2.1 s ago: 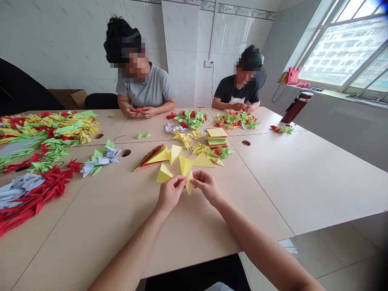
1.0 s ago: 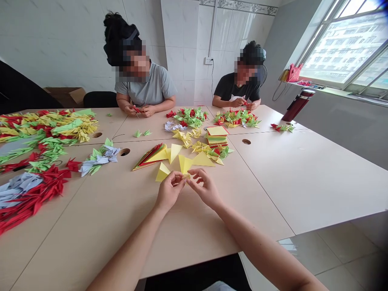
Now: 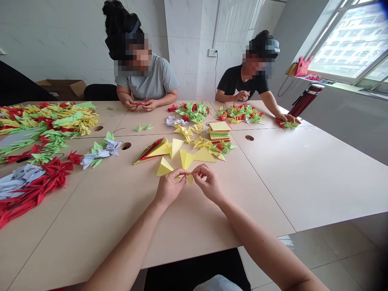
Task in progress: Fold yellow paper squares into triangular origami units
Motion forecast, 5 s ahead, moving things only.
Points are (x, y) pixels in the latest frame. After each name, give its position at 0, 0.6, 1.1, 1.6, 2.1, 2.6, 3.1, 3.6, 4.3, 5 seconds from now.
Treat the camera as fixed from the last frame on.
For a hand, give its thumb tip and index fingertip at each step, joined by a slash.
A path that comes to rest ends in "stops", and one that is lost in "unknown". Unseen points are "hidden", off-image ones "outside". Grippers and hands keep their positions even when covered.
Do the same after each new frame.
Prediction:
yellow origami crane: (189, 177) (190, 177) (190, 176) (191, 175) (193, 174) (191, 175) (188, 181) (187, 180) (186, 185) (186, 188)
left hand: (185, 177)/(189, 173) (186, 178)/(190, 175) (188, 174)/(189, 173) (188, 175)/(189, 177) (189, 178)/(191, 171) (189, 174)/(188, 174) (188, 174)/(185, 176) (186, 172)/(189, 173) (189, 176)/(192, 178) (193, 180)/(194, 180)
right hand: (195, 174)/(194, 177) (195, 175)/(194, 178) (193, 174)/(194, 175) (194, 172)/(195, 176) (197, 171)/(200, 171) (192, 173)/(195, 176) (189, 176)/(193, 181) (189, 177)/(193, 181) (195, 173)/(193, 176) (194, 180)/(193, 180)

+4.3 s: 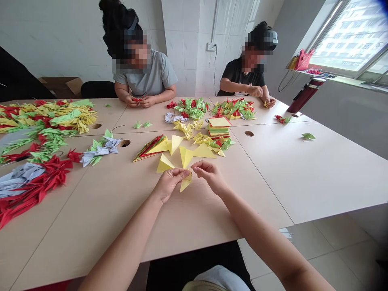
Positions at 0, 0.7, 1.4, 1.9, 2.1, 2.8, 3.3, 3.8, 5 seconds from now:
yellow origami crane: (186, 181) (186, 184) (186, 181) (188, 181) (188, 181) (184, 180) (186, 183) (211, 152) hidden
yellow folded paper triangle: (203, 152) (203, 152) (203, 152) (203, 152) (203, 152) (203, 152) (203, 152) (203, 152) (199, 189)
left hand: (189, 172)/(192, 174) (192, 176)/(194, 177) (190, 172)/(190, 173) (191, 173)/(192, 171) (190, 172)/(190, 172) (187, 170)/(187, 171) (188, 171)/(188, 172) (189, 172)/(189, 171) (195, 206)/(195, 190)
right hand: (194, 169)/(193, 172) (194, 176)/(193, 176) (195, 175)/(194, 175) (195, 174)/(195, 174) (196, 176)/(194, 176) (189, 176)/(190, 178) (191, 174)/(192, 178) (209, 152)/(212, 149) (206, 184)/(206, 188)

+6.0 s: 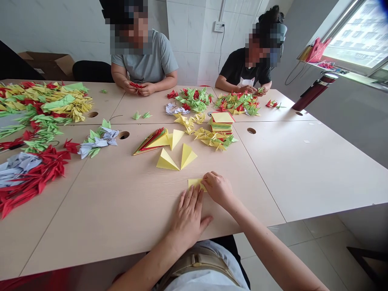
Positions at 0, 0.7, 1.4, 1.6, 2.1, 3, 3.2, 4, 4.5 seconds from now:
yellow folded paper triangle: (196, 184) (201, 183) (202, 184) (203, 184) (203, 184) (201, 183) (200, 185) (197, 186) (203, 179)
left hand: (210, 216)/(205, 191) (211, 214)/(205, 192) (211, 214)/(208, 192) (213, 214)/(210, 191) (196, 213)/(202, 194) (194, 204)/(198, 197) (191, 196)/(195, 187) (188, 184)/(193, 182) (192, 182)/(190, 183)
right hand: (204, 180)/(205, 182) (210, 186)/(210, 173) (220, 189)/(214, 176) (223, 191)/(214, 181) (212, 198)/(202, 191) (200, 196)/(200, 186) (199, 193)/(199, 185) (199, 191)/(198, 184) (206, 185)/(208, 189)

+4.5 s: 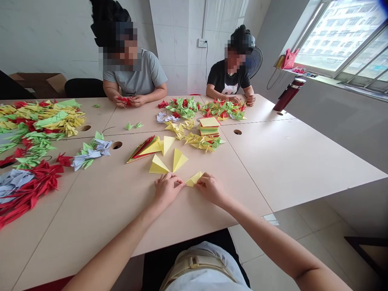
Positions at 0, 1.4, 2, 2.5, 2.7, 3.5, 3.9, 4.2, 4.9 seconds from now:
yellow folded paper triangle: (194, 179) (196, 179) (191, 180) (199, 183) (198, 185) (188, 174) (186, 183) (186, 184) (190, 182)
left hand: (184, 184)/(182, 185) (175, 190)/(187, 185) (179, 190)/(186, 181) (191, 187)/(193, 184) (191, 187)/(193, 182) (187, 177)/(186, 186) (183, 177)/(186, 180) (183, 175)/(186, 181) (186, 177)/(188, 180)
right hand: (197, 185)/(200, 189) (202, 190)/(197, 190) (197, 187)/(196, 188) (203, 177)/(198, 173) (202, 179)/(200, 175) (195, 170)/(192, 172) (191, 176)/(188, 177) (192, 177)/(190, 179) (190, 173)/(191, 179)

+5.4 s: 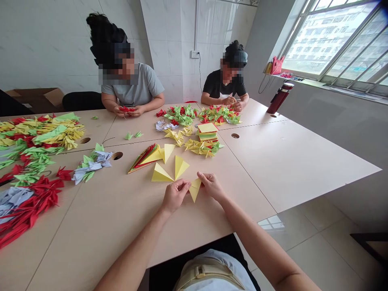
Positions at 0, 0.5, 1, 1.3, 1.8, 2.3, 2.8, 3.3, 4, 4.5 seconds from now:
yellow folded paper triangle: (195, 189) (195, 193) (189, 175) (190, 177) (180, 173) (181, 171) (179, 174) stops
left hand: (191, 184)/(192, 189) (191, 187)/(192, 193) (184, 179)/(186, 180) (185, 180)/(185, 183) (175, 175)/(175, 178) (177, 176)/(177, 176) (173, 174)/(175, 175) (173, 175)/(173, 175) (173, 173)/(175, 176) (174, 173)/(176, 177)
right hand: (198, 173)/(203, 186) (194, 185)/(194, 188) (193, 181)/(193, 181) (187, 185)/(190, 188) (192, 176)/(190, 171) (181, 174)/(188, 179) (183, 175)/(181, 174) stops

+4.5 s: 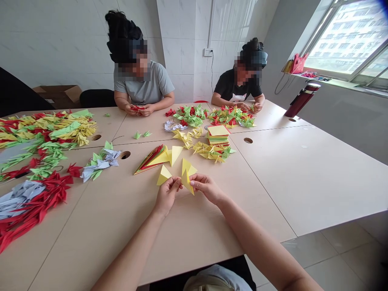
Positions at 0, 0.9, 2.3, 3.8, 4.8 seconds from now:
left hand: (181, 180)/(183, 183) (180, 180)/(182, 182) (189, 189)/(189, 182) (188, 186)/(189, 184) (185, 184)/(184, 190)
right hand: (191, 183)/(188, 182) (192, 181)/(189, 181) (191, 187)/(191, 197) (193, 181)/(193, 181) (189, 184)/(194, 189)

